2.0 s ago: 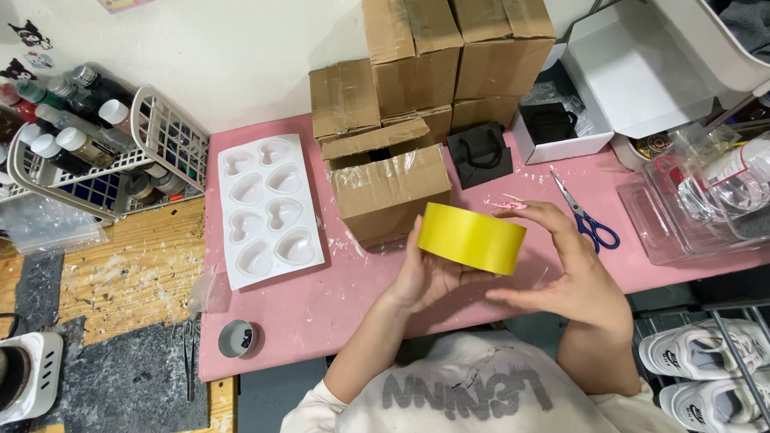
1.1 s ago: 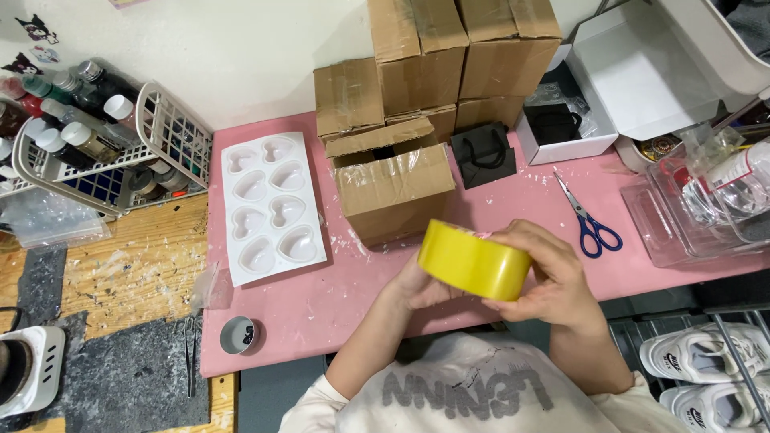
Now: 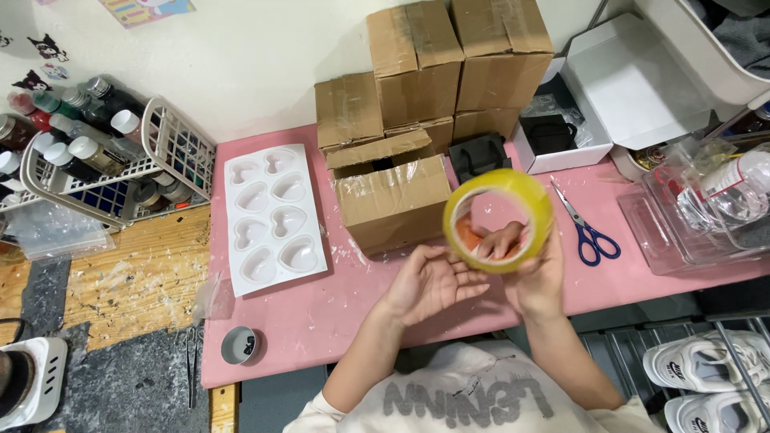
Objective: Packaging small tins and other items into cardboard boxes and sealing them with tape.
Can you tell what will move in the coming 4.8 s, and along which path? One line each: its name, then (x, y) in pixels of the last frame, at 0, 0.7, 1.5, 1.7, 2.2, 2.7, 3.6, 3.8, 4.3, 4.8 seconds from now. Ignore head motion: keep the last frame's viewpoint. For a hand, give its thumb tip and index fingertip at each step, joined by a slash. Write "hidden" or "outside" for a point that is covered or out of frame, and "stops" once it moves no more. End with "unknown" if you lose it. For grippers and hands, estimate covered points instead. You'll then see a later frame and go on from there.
yellow packing tape roll: (498, 220) (503, 222) (499, 235) (491, 236) (488, 229) (481, 239) (495, 270) (491, 279) (485, 275) (492, 273)
left hand: (442, 245)/(485, 253) (484, 279)/(495, 248) (485, 274)/(494, 249) (480, 269)/(481, 247) (479, 259)/(485, 240) (475, 253)/(474, 242) (486, 269)/(493, 253) (484, 281)/(492, 264) (482, 272)/(477, 267) (487, 275)/(488, 271)
right hand: (522, 249)/(521, 230) (558, 235)/(529, 210) (542, 240)/(517, 219) (528, 243)/(501, 225) (502, 250)/(493, 226) (499, 244)/(484, 235) (518, 239)/(493, 258) (492, 237)/(481, 262) (480, 225)/(479, 252) (486, 227)/(482, 254)

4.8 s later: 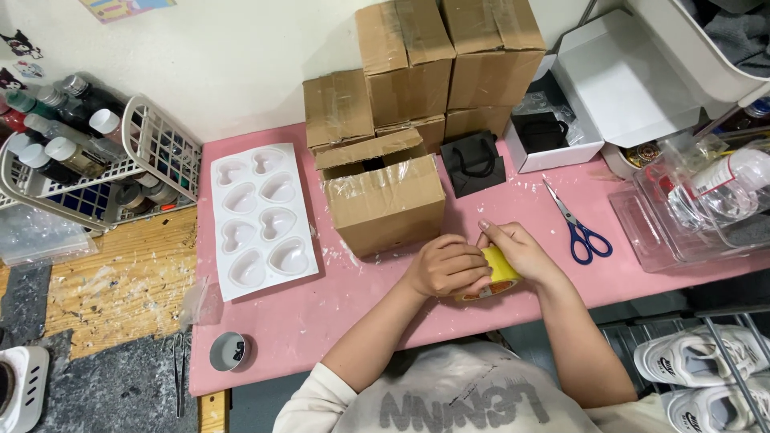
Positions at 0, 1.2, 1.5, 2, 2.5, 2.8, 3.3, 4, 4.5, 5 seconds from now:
yellow packing tape roll: (491, 272) (496, 268) (497, 268) (493, 266) (494, 269) (493, 270) (495, 268) (481, 272) (492, 260) (470, 259)
left hand: (487, 274)/(487, 270) (494, 280)/(494, 273) (498, 276)/(494, 270) (488, 263)/(496, 253) (493, 270)/(494, 259) (497, 266)/(495, 255) (492, 264)/(497, 249) (482, 258)/(481, 249) (460, 239)/(455, 228) (462, 248)/(445, 248)
right hand: (484, 226)/(480, 252) (488, 227)/(485, 252) (489, 225)/(489, 250) (494, 223)/(491, 246) (493, 225)/(491, 246) (492, 223)/(491, 243) (499, 223)/(492, 240) (482, 230)/(477, 249) (485, 218)/(489, 241) (475, 230)/(480, 246)

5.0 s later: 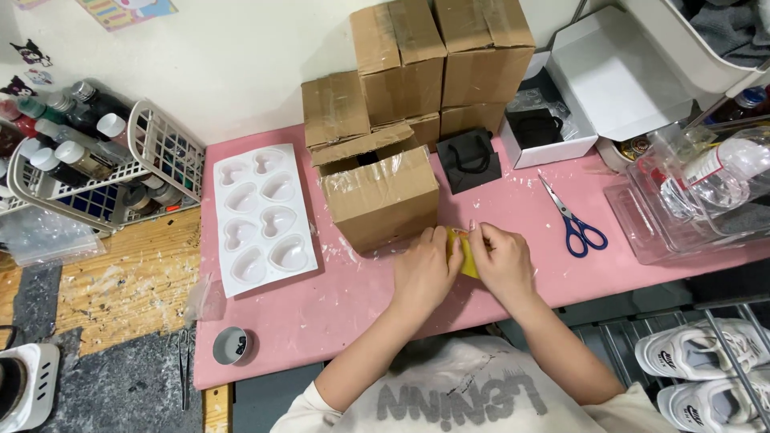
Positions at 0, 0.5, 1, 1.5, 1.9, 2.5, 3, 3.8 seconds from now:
yellow packing tape roll: (467, 254) (477, 244) (475, 247) (470, 246) (472, 245) (519, 217) (520, 206) (503, 250)
left hand: (459, 243)/(442, 244) (453, 241)/(445, 245) (456, 238)/(446, 245) (458, 242)/(445, 228) (461, 246)/(448, 256) (437, 232)/(446, 242) (434, 230)/(438, 240) (540, 234)/(543, 216)
right hand: (471, 225)/(476, 241) (486, 217)/(486, 235) (488, 223)/(495, 240) (480, 228)/(486, 241) (477, 225)/(484, 237) (543, 175)/(529, 199) (538, 210)/(534, 176) (523, 244)/(531, 229)

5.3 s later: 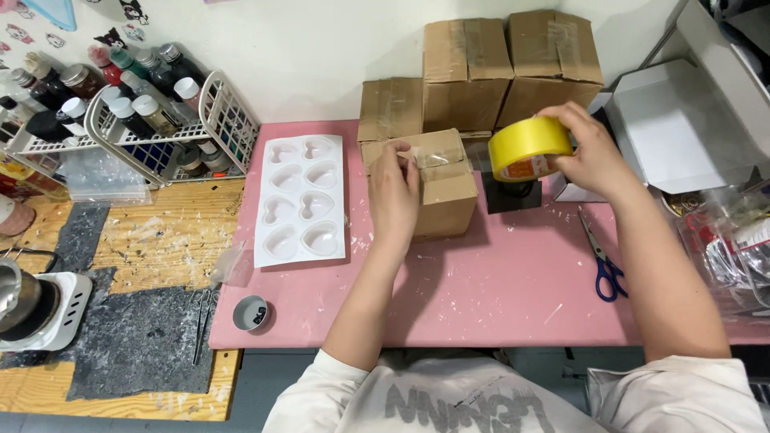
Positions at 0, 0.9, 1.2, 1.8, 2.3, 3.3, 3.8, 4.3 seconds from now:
yellow packing tape roll: (529, 148) (507, 133) (492, 150) (479, 190) stops
brown cardboard box: (421, 183) (417, 178) (418, 181) (400, 187) stops
blue-handled scissors: (602, 261) (602, 261) (602, 261) (602, 261) (602, 261) (592, 269) (580, 283) (479, 247)
left hand: (411, 162)/(405, 151) (406, 163)/(403, 156) (406, 171)/(406, 157) (424, 171)/(417, 136) (423, 178)/(408, 142) stops
right hand: (557, 154)/(541, 119) (535, 129)/(515, 101) (524, 151)/(504, 119) (489, 194)/(489, 164) (488, 206)/(491, 172) (616, 293)/(632, 283) (585, 309)/(607, 303) (492, 252)/(471, 258)

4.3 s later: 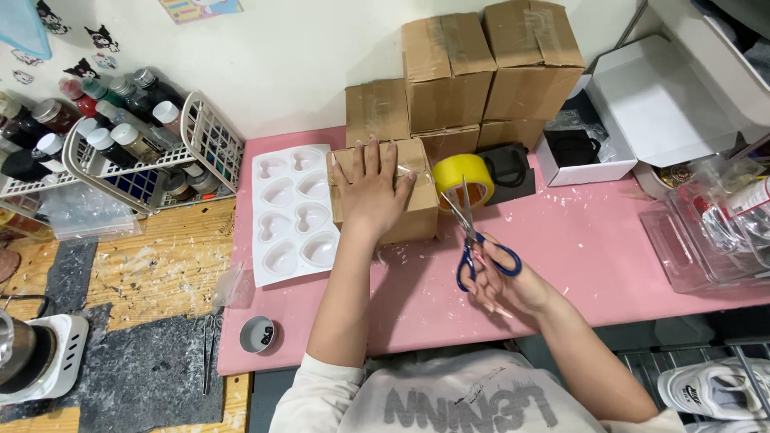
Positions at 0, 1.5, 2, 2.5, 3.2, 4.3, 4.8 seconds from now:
brown cardboard box: (386, 191) (379, 188) (379, 190) (378, 191) (377, 167) (426, 241) (422, 241)
blue-handled scissors: (474, 238) (582, 227) (579, 235) stops
left hand: (412, 175)/(390, 142) (397, 169)/(378, 140) (396, 168)/(378, 139) (400, 168)/(379, 140) (370, 231)/(302, 194) (367, 259)/(373, 264) (361, 261)/(356, 234)
right hand: (488, 241)/(467, 249) (577, 233)/(587, 221) (424, 189)/(424, 161) (415, 184)/(419, 151) (435, 239)/(469, 186) (478, 235)/(481, 207) (476, 246)/(493, 200)

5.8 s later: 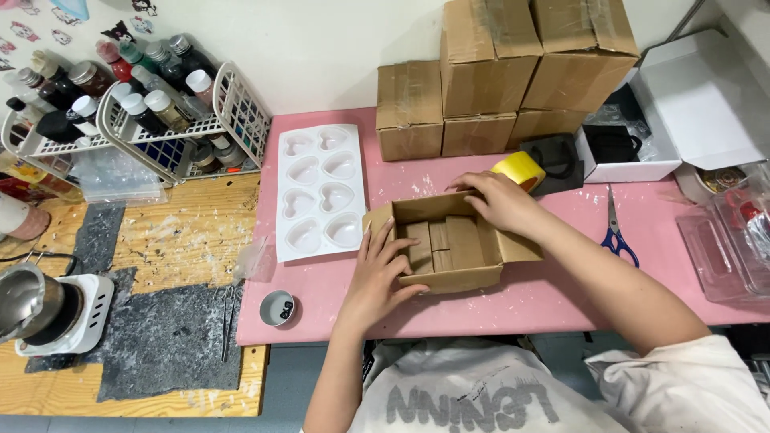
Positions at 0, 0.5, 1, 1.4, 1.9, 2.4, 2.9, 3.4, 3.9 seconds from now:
yellow packing tape roll: (517, 173) (517, 173) (556, 207) (661, 236) (655, 236) stops
brown cardboard box: (444, 241) (433, 234) (434, 233) (456, 216) (442, 197) (432, 195) (444, 196) (466, 193) (468, 190)
small black gift bag: (555, 162) (555, 162) (555, 162) (555, 162) (555, 162) (552, 163) (567, 168) (455, 208) (447, 211)
left hand: (426, 291)/(400, 276) (413, 300)/(389, 288) (413, 299)/(389, 288) (435, 278)/(412, 264) (442, 256)/(419, 249) (439, 253)/(416, 243) (448, 255)/(426, 241) (465, 257)/(443, 244) (458, 258)/(446, 235)
right hand: (466, 200)/(456, 182) (538, 193)/(535, 123) (547, 227)/(561, 177) (632, 261)/(667, 230) (534, 197)/(578, 150) (556, 175)/(571, 149) (599, 182)/(619, 149) (465, 199)/(458, 176) (454, 204)/(442, 168)

